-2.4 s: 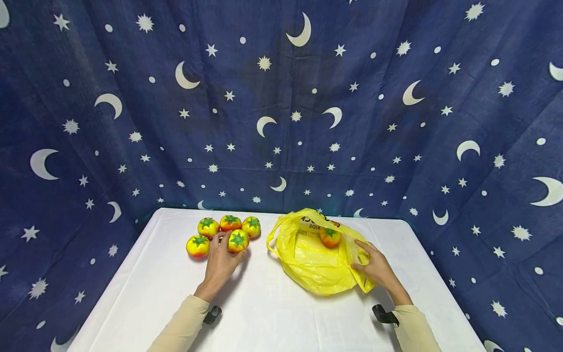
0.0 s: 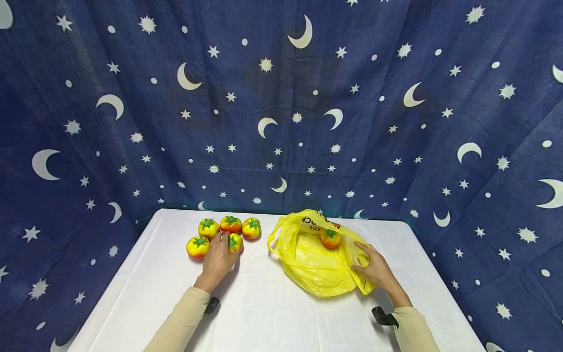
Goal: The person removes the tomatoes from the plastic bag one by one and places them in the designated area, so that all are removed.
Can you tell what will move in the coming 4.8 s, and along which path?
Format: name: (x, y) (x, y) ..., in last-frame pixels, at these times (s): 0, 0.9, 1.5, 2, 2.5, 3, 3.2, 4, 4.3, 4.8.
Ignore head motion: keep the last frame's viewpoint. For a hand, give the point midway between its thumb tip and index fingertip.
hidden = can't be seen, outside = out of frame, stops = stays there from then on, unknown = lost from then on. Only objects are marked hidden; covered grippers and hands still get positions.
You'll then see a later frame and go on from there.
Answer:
left hand: (233, 243) (254, 235) (276, 234) (299, 234) (310, 235) (320, 235) (323, 238) (330, 233) (333, 234) (336, 240)

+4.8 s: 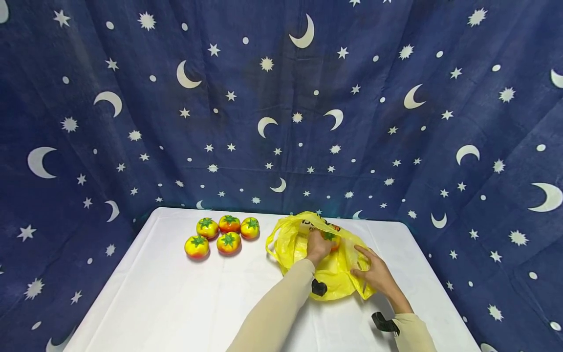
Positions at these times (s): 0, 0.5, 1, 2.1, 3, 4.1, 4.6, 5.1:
yellow-red tomato: (330, 242) (328, 240) (324, 240) (327, 241) (324, 245) (305, 237) (288, 237) (273, 237)
left hand: (334, 240) (333, 239) (329, 239) (332, 240) (328, 244) (308, 238) (291, 237) (276, 237)

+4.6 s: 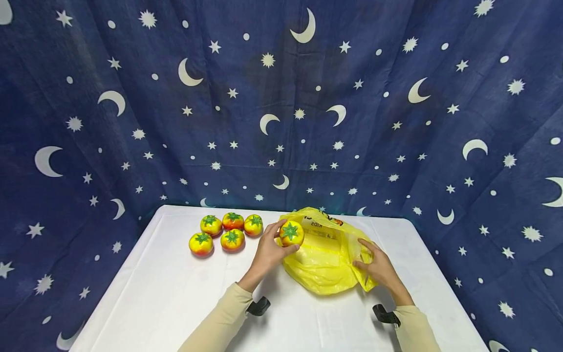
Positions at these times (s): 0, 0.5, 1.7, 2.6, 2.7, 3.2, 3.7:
yellow-red tomato: (291, 234) (276, 234) (237, 255) (219, 257) (218, 258) (217, 259) hidden
left hand: (294, 233) (279, 234) (238, 255) (219, 257) stops

